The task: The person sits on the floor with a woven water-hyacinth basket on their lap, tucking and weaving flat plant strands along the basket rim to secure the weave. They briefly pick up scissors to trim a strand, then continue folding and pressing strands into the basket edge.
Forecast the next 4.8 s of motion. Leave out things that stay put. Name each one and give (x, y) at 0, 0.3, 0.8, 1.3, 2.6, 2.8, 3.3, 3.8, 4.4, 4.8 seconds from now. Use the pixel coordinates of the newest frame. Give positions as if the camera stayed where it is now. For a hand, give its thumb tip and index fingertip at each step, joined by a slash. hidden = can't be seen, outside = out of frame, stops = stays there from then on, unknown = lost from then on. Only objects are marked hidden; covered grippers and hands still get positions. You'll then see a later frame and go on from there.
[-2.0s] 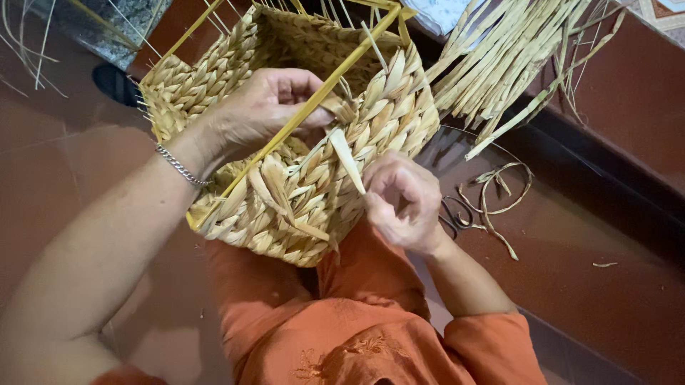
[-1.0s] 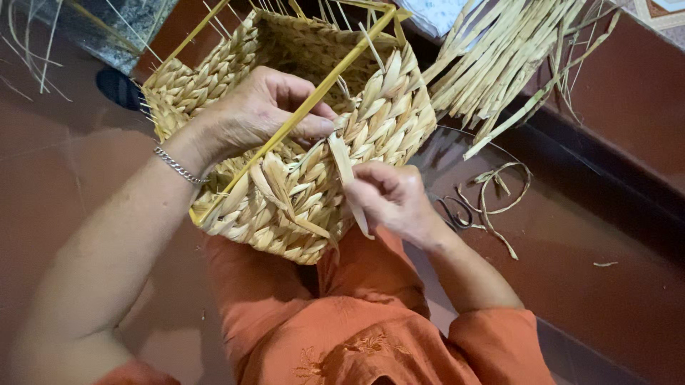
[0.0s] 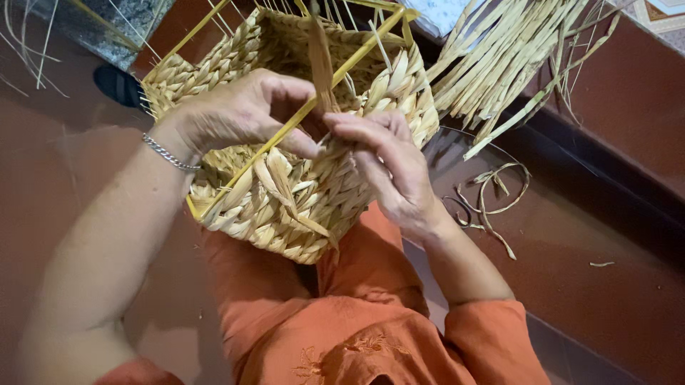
short flat pale plant strand: (322, 70) (335, 108) (346, 85) (296, 93) (309, 112) (312, 112) (316, 110) (329, 146) (321, 165) (324, 174)
left hand: (314, 152)/(329, 129) (327, 109)/(325, 126) (331, 115)/(332, 107) (291, 57)/(293, 73) (317, 131)/(326, 110) (321, 134)/(330, 109) (321, 127)/(332, 104) (298, 116)/(305, 79) (334, 209)/(339, 186) (329, 231)/(338, 205)
right hand: (361, 153)/(340, 132) (368, 140)/(362, 116) (353, 133)/(334, 121) (363, 139)/(342, 117) (347, 157)/(330, 141) (346, 157)/(328, 144) (357, 159)/(336, 140) (352, 157)/(355, 157) (352, 223)/(359, 215) (337, 142)/(321, 124)

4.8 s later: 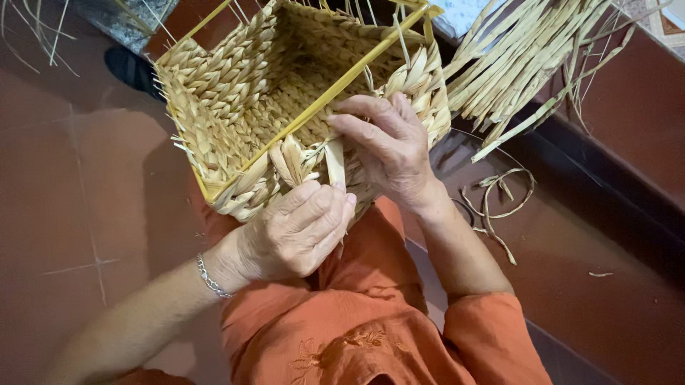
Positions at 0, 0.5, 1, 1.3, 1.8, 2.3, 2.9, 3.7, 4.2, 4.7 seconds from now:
short flat pale plant strand: (335, 166) (313, 139) (303, 116) (307, 110) (312, 129) (318, 129) (321, 129) (316, 178) stops
left hand: (337, 224)/(347, 198) (295, 147)/(296, 136) (289, 124)/(312, 99) (300, 111)/(321, 73) (286, 136)/(308, 114) (292, 131)/(301, 115) (300, 141)/(316, 121) (290, 137)/(312, 119) (297, 183)/(307, 123) (298, 169)/(304, 139)
right hand: (348, 135)/(335, 115) (356, 136)/(336, 119) (316, 166)/(317, 121) (312, 165)/(318, 120) (327, 181)/(317, 156) (330, 172)/(317, 160) (326, 184)/(319, 162) (327, 194)/(342, 197) (334, 187)/(338, 189) (321, 191)/(337, 202)

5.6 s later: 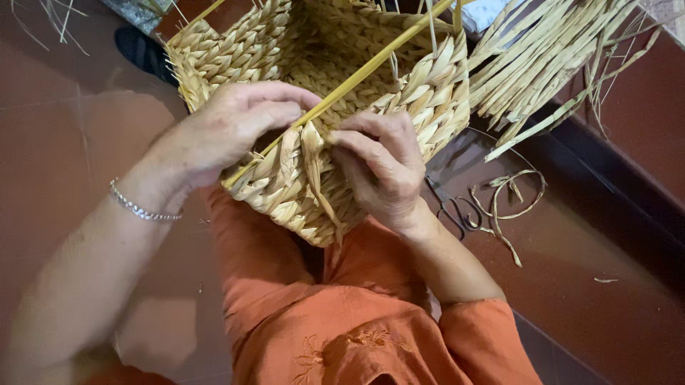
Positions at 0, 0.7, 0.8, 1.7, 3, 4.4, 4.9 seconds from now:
short flat pale plant strand: (326, 137) (318, 126) (320, 127) (316, 138) (319, 156) hidden hidden
long tan plant strand: (317, 186) (317, 186) (317, 186) (317, 186) (317, 186) (317, 186) (345, 166)
left hand: (292, 109)/(321, 107) (306, 121)/(319, 115) (303, 125)/(315, 118) (304, 134)/(318, 126) (309, 188)/(294, 114) (273, 136)/(288, 127) (326, 151)/(328, 134)
right hand: (336, 146)/(340, 133) (340, 148)/(329, 124) (342, 151)/(330, 132) (332, 179)/(321, 158) (310, 177)/(315, 166) (317, 192)/(316, 166) (342, 186)/(355, 183)

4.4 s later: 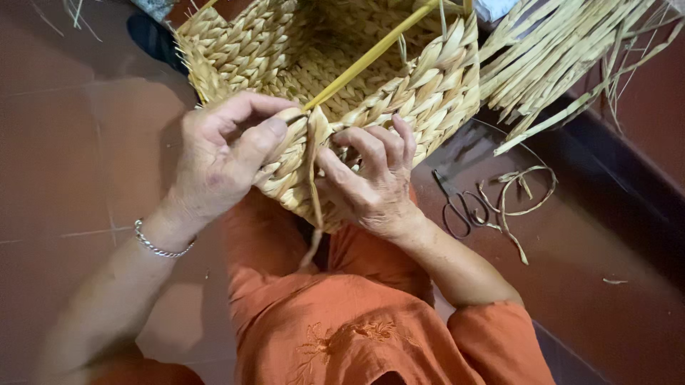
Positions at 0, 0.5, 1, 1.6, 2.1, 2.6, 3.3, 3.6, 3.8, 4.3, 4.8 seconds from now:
woven water-hyacinth basket: (327, 98) (333, 89) (338, 95) (343, 93) (343, 94) (340, 95) (344, 89) (352, 96) (341, 98) stops
long tan plant strand: (315, 192) (351, 154) (430, 213) (246, 169) (254, 64) (290, 100) (307, 84) (307, 84) (307, 84) (235, 87) (253, 74)
left hand: (279, 121)/(295, 112) (332, 138)/(335, 120) (354, 176)/(367, 156) (345, 123)/(360, 136) (262, 51)/(257, 30) (296, 119)/(294, 120) (383, 152)/(380, 148) (387, 154)/(375, 146) (380, 151)/(371, 151) (233, 74)/(259, 59) (208, 65)/(207, 29)
right hand: (322, 180)/(322, 154) (348, 174)/(360, 172) (433, 195)/(425, 207) (368, 164)/(386, 152) (387, 158)/(395, 156) (369, 175)/(369, 162) (392, 172)/(388, 165) (383, 176)/(384, 175) (375, 176)/(373, 172) (370, 174)/(357, 163) (385, 173)/(386, 148)

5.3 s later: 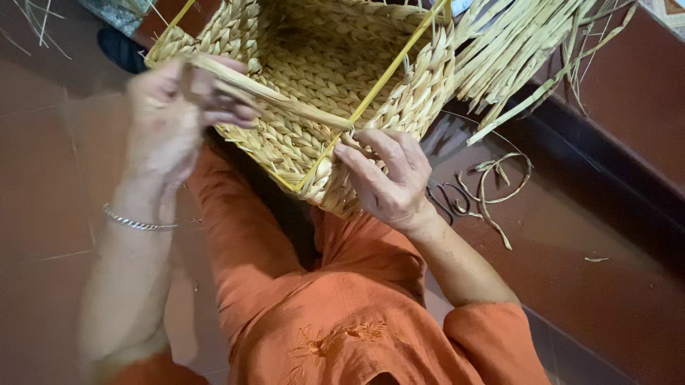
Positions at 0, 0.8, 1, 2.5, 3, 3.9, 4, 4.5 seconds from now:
long tan plant strand: (230, 77) (290, 84) (291, 91) (366, 163) (400, 185) (359, 180) (356, 188) (366, 180)
left hand: (211, 56)/(240, 70) (321, 123)/(327, 109) (328, 134)/(333, 118) (331, 139)/(340, 122) (345, 172)/(336, 129) (334, 160)/(331, 133) (334, 163)/(334, 141) (337, 170)/(363, 133)
right hand: (350, 160)/(341, 147) (355, 162)/(344, 146) (354, 166)/(345, 149) (420, 195)/(429, 201) (445, 209)/(452, 212) (365, 193)/(395, 209) (364, 204)/(388, 222) (375, 194)/(389, 210)

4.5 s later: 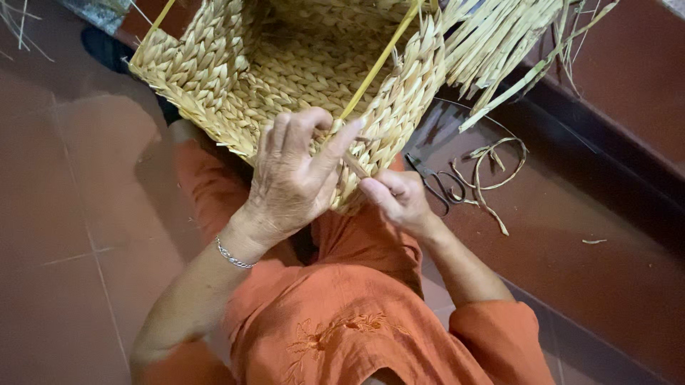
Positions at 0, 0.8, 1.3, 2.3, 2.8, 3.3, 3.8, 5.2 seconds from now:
long tan plant strand: (360, 171) (198, 137) (230, 74) (296, 141) (305, 135) (309, 131) (310, 135) (278, 95)
left hand: (327, 163)/(351, 124) (310, 132)/(309, 122) (228, 65)/(108, 9) (318, 162)/(325, 150) (325, 158)/(328, 149) (330, 153)/(340, 145) (318, 169)/(335, 145) (257, 89)/(274, 99)
right hand: (368, 186)/(383, 200) (360, 138)/(361, 124) (345, 156)/(356, 138) (348, 163)/(331, 154) (343, 171)/(326, 161) (344, 174)/(329, 165) (346, 172)/(329, 160) (348, 160)/(330, 152)

